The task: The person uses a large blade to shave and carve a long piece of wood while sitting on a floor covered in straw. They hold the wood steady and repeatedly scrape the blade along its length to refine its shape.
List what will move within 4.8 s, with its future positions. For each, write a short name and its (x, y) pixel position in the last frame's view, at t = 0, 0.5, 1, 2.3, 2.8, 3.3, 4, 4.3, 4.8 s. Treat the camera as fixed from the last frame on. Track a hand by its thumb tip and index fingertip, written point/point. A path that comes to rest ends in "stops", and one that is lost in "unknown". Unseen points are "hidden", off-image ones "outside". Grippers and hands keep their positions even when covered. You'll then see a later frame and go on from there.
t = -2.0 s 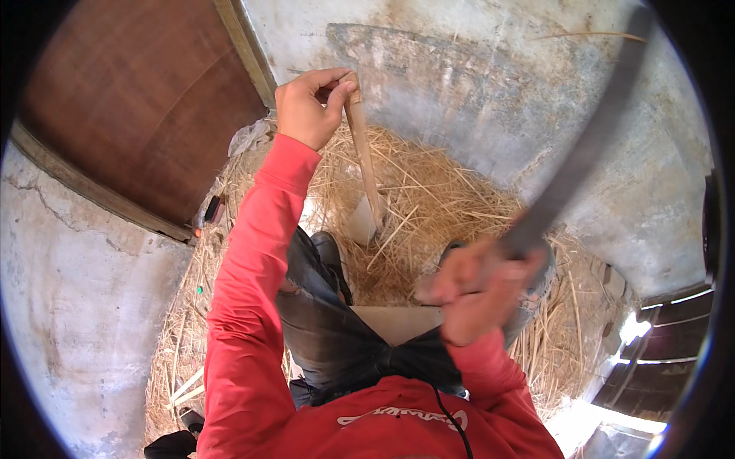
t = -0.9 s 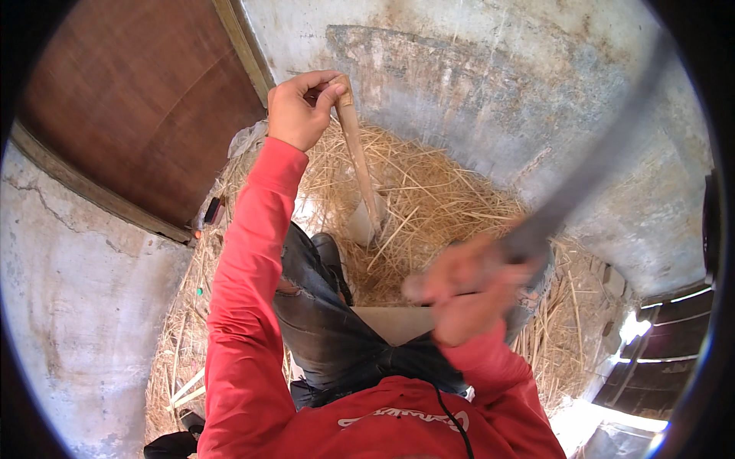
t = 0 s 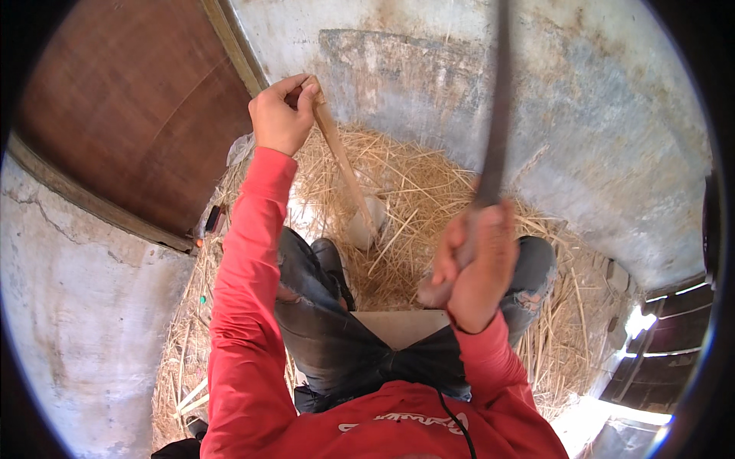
long dark machete: (491, 166) (381, 248) (387, 235) (434, 172) (442, 141) (438, 183) (489, 158) (393, 241) (409, 268)
long bamboo strip: (341, 158) (345, 159) (351, 144) (348, 146) (355, 142) (352, 138) (354, 137) (344, 138) (337, 135)
left hand: (313, 87)/(307, 78) (320, 88)/(311, 82) (326, 53)/(318, 47) (327, 55)/(314, 50) (339, 54)/(326, 49) (330, 53)/(324, 47) (329, 51)/(330, 45) (312, 56)/(314, 52) (305, 56)/(309, 53)
right hand: (498, 208)/(477, 201) (383, 282)/(385, 284) (388, 272)/(394, 266) (404, 239)/(405, 235) (424, 198)/(423, 199) (442, 201)/(433, 211) (436, 223)/(430, 209) (399, 258)/(393, 271) (407, 265)/(402, 274)

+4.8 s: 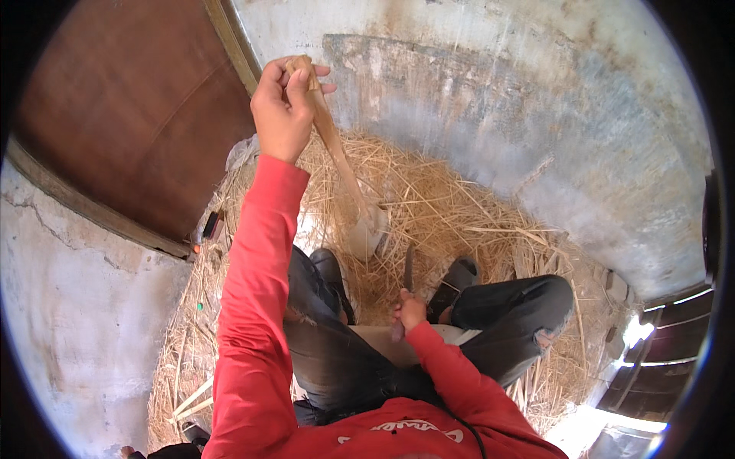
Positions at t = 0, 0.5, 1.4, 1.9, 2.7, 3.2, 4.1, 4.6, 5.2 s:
long dark machete: (408, 281) (394, 277) (488, 183) (459, 173) (386, 269) (417, 217) (465, 181) (413, 235) (400, 235)
long bamboo strip: (338, 151) (341, 147) (336, 152) (340, 152) (357, 148) (341, 147) (356, 158) (349, 156) (339, 156)
left hand: (304, 66)/(308, 62) (310, 64)/(316, 63) (298, 64)/(302, 62) (305, 67)/(307, 62) (345, 60)/(350, 58) (295, 59)/(322, 72) (318, 64)/(329, 76) (307, 66)/(324, 78) (295, 71)/(309, 82)
right hand: (406, 279)/(400, 287) (399, 283)/(393, 293) (454, 238)/(424, 245) (455, 222)/(426, 235) (392, 280)/(382, 295) (402, 264)/(392, 273) (472, 212)/(438, 231) (419, 256)/(406, 271) (407, 251)/(392, 269)

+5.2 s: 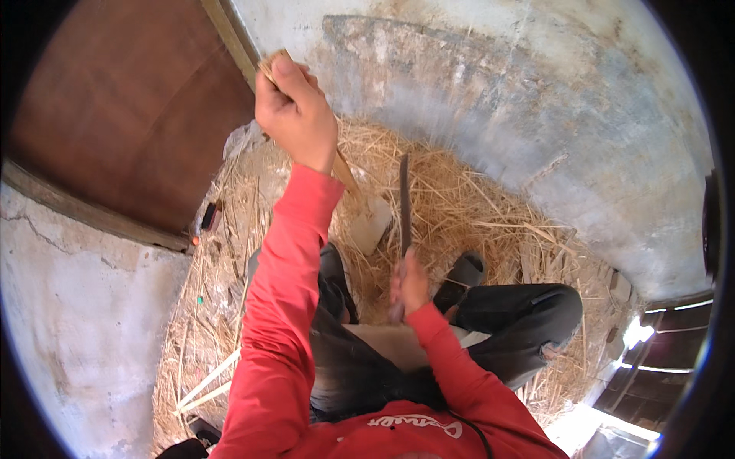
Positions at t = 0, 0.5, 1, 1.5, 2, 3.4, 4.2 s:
long dark machete: (405, 233) (401, 243) (392, 272) (383, 255) (403, 226) (390, 247) (463, 162)
long bamboo strip: (336, 158) (331, 161) (341, 164) (274, 56) (332, 165) (328, 163) (342, 161)
left hand: (281, 60)/(300, 72) (270, 54)/(285, 61) (286, 55)/(298, 62) (279, 53)/(295, 62) (254, 94)/(274, 96) (256, 75)/(273, 82) (298, 64)/(314, 79)
right hand: (413, 251)/(396, 269) (407, 256)/(392, 277) (393, 279)/(381, 296) (386, 263)/(384, 274) (414, 234)/(397, 252) (399, 249)/(387, 268) (454, 220)/(418, 236)

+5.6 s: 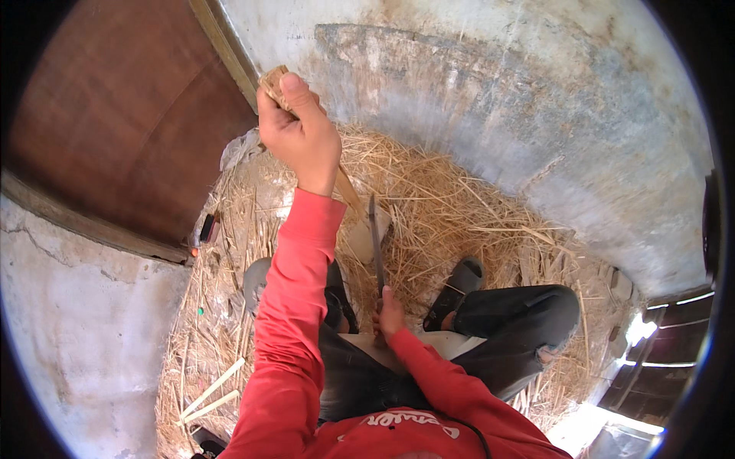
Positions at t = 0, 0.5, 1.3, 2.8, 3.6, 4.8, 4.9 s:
long dark machete: (379, 266) (384, 274) (410, 229) (532, 223) (409, 285) (428, 236) (441, 217)
long bamboo strip: (340, 174) (338, 179) (324, 175) (326, 173) (331, 182) (334, 172) (333, 172)
left hand: (288, 73)/(301, 85) (289, 74)/(300, 89) (265, 84)/(279, 91) (278, 77)/(295, 95) (284, 80)/(297, 95) (283, 71)/(298, 91) (284, 71)/(298, 90)
right hand: (388, 281)/(377, 302) (389, 281)/(382, 300) (397, 261)/(398, 271) (431, 265)/(421, 290) (398, 307)/(400, 313) (407, 268)/(410, 273) (414, 254)/(420, 260)

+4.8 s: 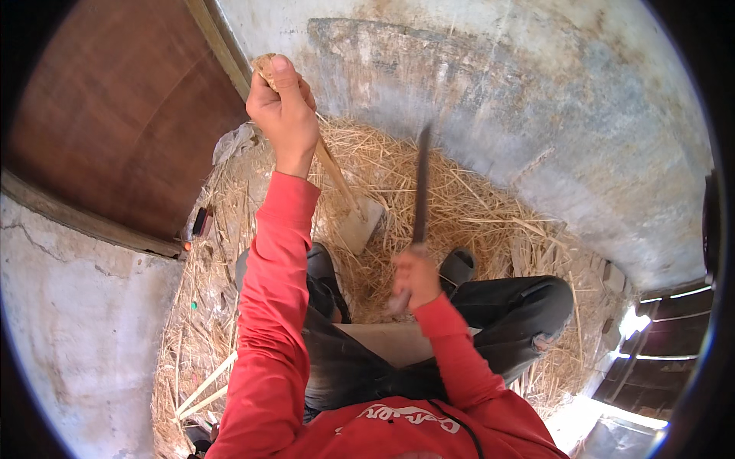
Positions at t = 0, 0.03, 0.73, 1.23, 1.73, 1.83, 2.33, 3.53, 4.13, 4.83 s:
long dark machete: (419, 224) (432, 204) (443, 149) (421, 229) (527, 193) (542, 193) (617, 198) (356, 50) (441, 148) (450, 207)
long bamboo strip: (325, 156) (324, 156) (303, 159) (299, 162) (339, 204) (360, 193) (479, 182) (371, 198) (334, 174) (350, 162)
left hand: (277, 58)/(290, 78) (277, 58)/(290, 77) (246, 67)/(261, 83) (237, 76)/(253, 86) (121, 234)/(145, 228) (136, 238)/(157, 233) (230, 185)/(206, 182) (375, 161)/(368, 123) (319, 118)/(314, 114) (338, 104)/(333, 103)
right hand: (398, 256)/(402, 261) (406, 240)/(411, 247) (402, 211)/(406, 218) (392, 278)/(402, 284) (469, 206)/(468, 217) (487, 188)/(484, 199) (535, 162)/(538, 184) (367, 206)/(375, 185) (436, 225)/(428, 251) (413, 262)/(394, 276)

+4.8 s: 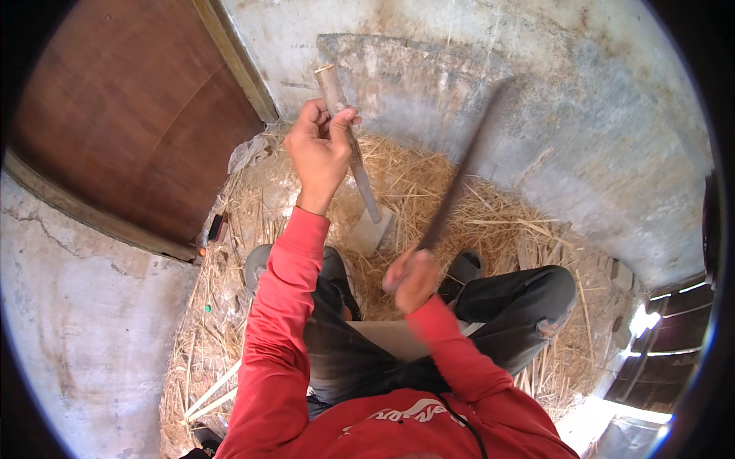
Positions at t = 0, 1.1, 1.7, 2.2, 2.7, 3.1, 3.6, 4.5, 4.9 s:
long dark machete: (448, 201) (475, 148) (422, 163) (403, 214) (393, 250) (403, 218) (432, 190) (399, 193) (391, 262)
long bamboo strip: (356, 161) (328, 160) (329, 155) stops
left hand: (343, 111)/(339, 110) (307, 105)/(304, 107) (304, 100)/(300, 104) (306, 99)/(301, 102) (300, 101)/(296, 103) (301, 100)/(297, 101) (308, 101)/(304, 101) stops
right hand: (416, 252)/(399, 267) (477, 194)/(433, 218) (429, 205)/(407, 233) (412, 232)/(400, 255) (397, 258)/(389, 277) (403, 247)/(389, 263) (408, 239)/(392, 253) (405, 221)/(391, 244) (394, 267)/(390, 286)

